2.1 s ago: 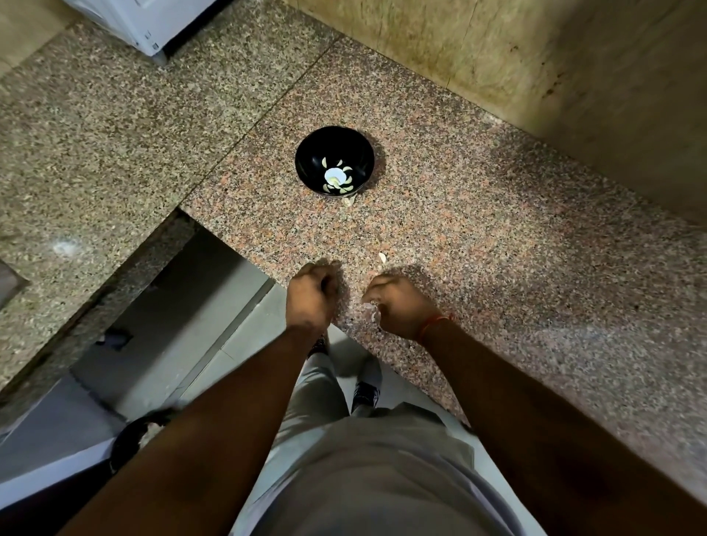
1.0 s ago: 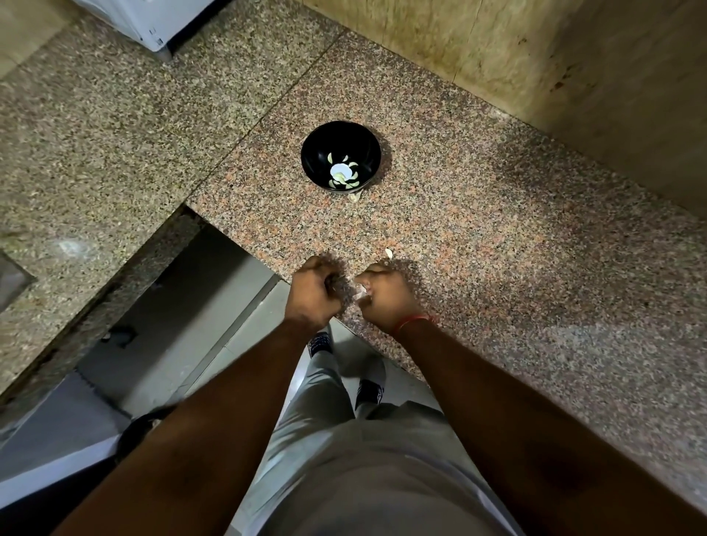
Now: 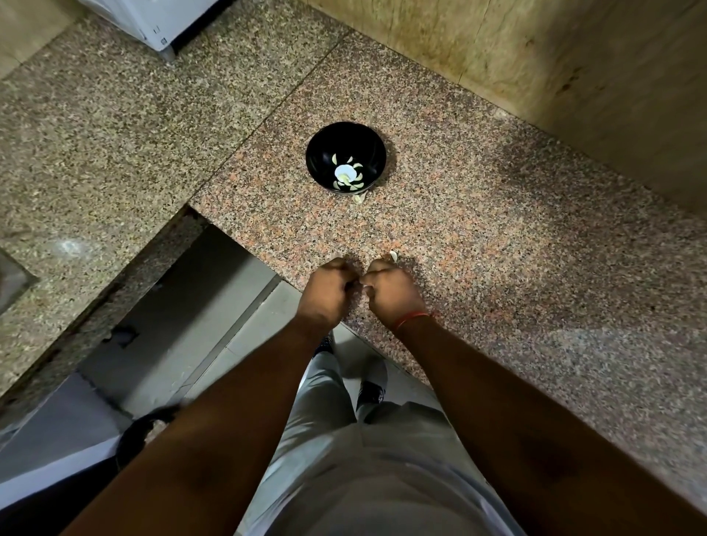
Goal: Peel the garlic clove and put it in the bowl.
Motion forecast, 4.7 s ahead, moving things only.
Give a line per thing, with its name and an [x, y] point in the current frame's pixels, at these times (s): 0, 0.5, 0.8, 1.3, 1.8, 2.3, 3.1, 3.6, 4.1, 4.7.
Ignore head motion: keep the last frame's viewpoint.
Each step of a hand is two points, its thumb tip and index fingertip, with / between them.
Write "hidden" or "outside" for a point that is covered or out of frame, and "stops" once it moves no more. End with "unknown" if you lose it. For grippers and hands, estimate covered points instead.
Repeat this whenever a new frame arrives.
bunch of garlic skins: hidden hidden hidden hidden hidden hidden hidden hidden [83, 465] [112, 462]
left hand: [354, 289]/[360, 285] [339, 297]/[348, 285] [328, 297]/[334, 290] [334, 296]/[342, 298] [327, 303]/[340, 293] [336, 303]/[344, 292] [326, 323]/[345, 316] [234, 363]/[235, 359] [79, 477]/[76, 470] [118, 469]/[116, 464]
right hand: [377, 287]/[363, 286] [389, 302]/[374, 293] [385, 299]/[371, 298] [385, 298]/[373, 296] [376, 293]/[372, 287] [370, 296]/[365, 293] [367, 305]/[357, 303] [264, 339]/[257, 338] [87, 455]/[74, 458] [116, 456]/[113, 459]

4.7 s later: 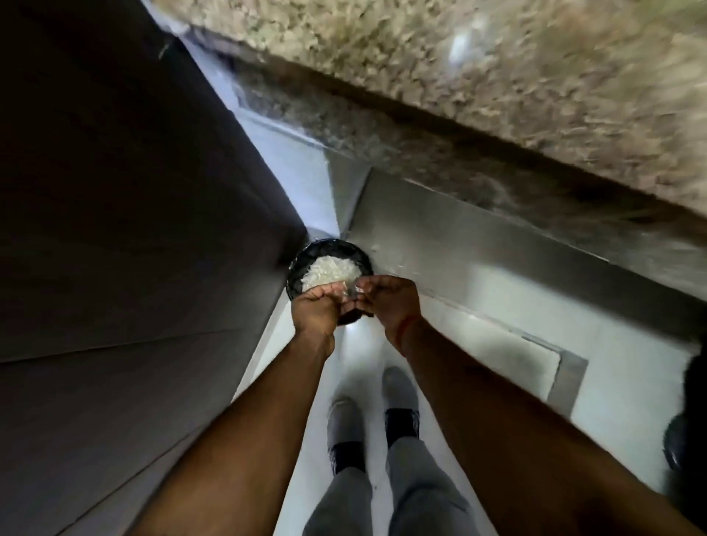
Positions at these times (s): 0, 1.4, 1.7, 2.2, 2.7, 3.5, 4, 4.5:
bunch of garlic skins: [351, 290] [329, 291] hidden hidden hidden hidden hidden hidden
left hand: [345, 303]/[350, 297] [317, 293]/[316, 288] [309, 272]/[325, 279] [424, 318]/[407, 312] unknown
right hand: [362, 293]/[356, 288] [347, 286]/[332, 282] [327, 298]/[321, 275] [438, 339]/[438, 287] unknown

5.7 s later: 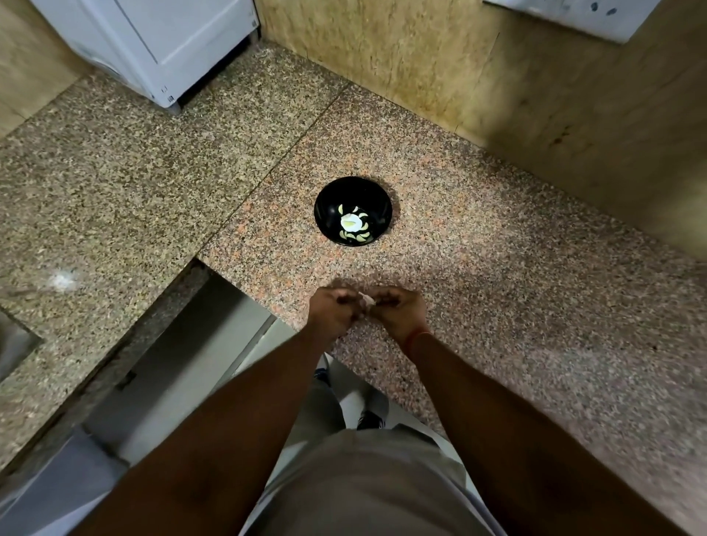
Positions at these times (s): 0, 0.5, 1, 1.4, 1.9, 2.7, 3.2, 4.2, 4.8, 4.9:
small garlic clove: hidden hidden hidden hidden hidden hidden hidden [389, 310] [380, 328] [380, 332]
left hand: [362, 308]/[359, 308] [368, 310]/[369, 306] [374, 308]/[373, 303] [368, 315]/[369, 302] [364, 302]/[363, 304] [368, 302]/[364, 308] [362, 301]/[362, 301] [359, 295]/[362, 294] [374, 338]/[373, 337] [372, 339]/[375, 340]
right hand: [367, 313]/[370, 299] [374, 311]/[375, 298] [376, 307]/[376, 298] [380, 310]/[379, 304] [373, 314]/[375, 307] [375, 313]/[376, 310] [377, 313]/[378, 310] [393, 319]/[389, 311] [384, 333]/[380, 333] [385, 332]/[383, 342]

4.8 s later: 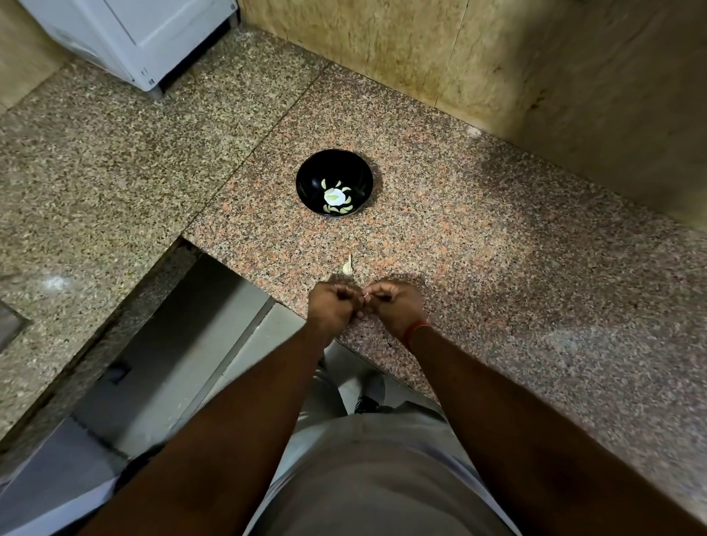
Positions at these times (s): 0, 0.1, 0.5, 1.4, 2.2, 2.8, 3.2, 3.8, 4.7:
left hand: [359, 306]/[358, 305] [357, 307]/[360, 307] [353, 310]/[359, 308] [348, 306]/[356, 312] [351, 307]/[355, 305] [355, 302]/[356, 307] [358, 305]/[362, 306] [359, 298]/[362, 305] [360, 290]/[360, 292]
right hand: [369, 300]/[365, 300] [370, 299]/[367, 308] [379, 301]/[376, 317] [375, 305]/[372, 312] [371, 304]/[369, 312] [373, 304]/[370, 311] [375, 306]/[375, 302] [373, 302]/[372, 296] [371, 299]/[371, 294]

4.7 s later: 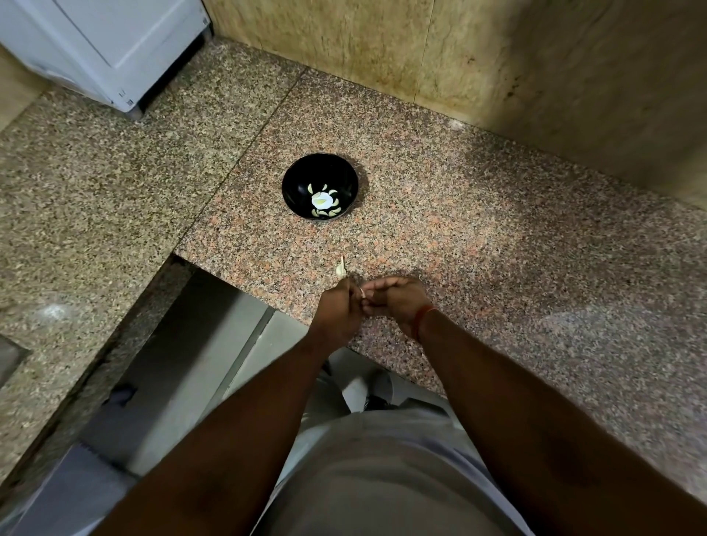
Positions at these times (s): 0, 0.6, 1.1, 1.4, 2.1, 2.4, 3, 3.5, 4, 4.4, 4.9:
small garlic clove: [362, 294] [371, 296] [371, 295] [366, 294] [366, 291] [367, 290] [366, 285] [362, 281] [367, 285] [371, 285] [370, 279]
left hand: [354, 290]/[354, 293] [357, 292]/[358, 302] [358, 294]/[363, 305] [360, 294]/[362, 299] [358, 294]/[360, 297] [357, 292]/[362, 296] [360, 290]/[365, 291] [358, 286]/[364, 292] [361, 286]/[366, 297] [364, 287]/[368, 294] [356, 290]/[364, 285]
right hand: [366, 298]/[365, 293] [375, 304]/[375, 297] [371, 302]/[370, 299] [374, 299]/[374, 294] [375, 296]/[373, 289] [375, 295]/[374, 289] [376, 292]/[375, 286] [377, 300]/[374, 296] [372, 289]/[376, 286] [379, 289]/[377, 288] [377, 286]/[377, 283]

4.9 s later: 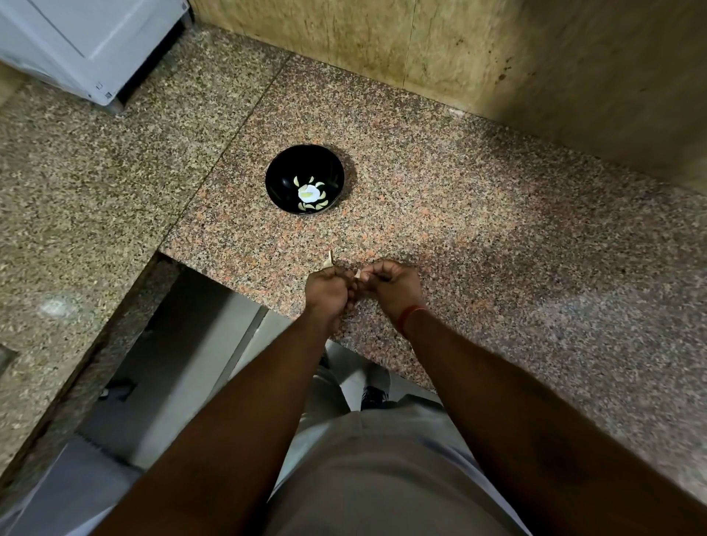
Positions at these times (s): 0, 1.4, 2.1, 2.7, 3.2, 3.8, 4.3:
small garlic clove: [358, 274] [362, 277] [372, 269] [370, 263] stops
left hand: [343, 286]/[352, 280] [358, 281]/[359, 286] [366, 306]/[358, 287] [336, 307]/[339, 301] [352, 309]/[354, 307] [329, 319]/[331, 310] [329, 316]/[327, 300]
right hand: [365, 281]/[364, 278] [370, 282]/[367, 277] [385, 276]/[372, 267] [389, 300]/[355, 292] [381, 315]/[363, 299] [374, 320]/[362, 302] [381, 305]/[365, 296]

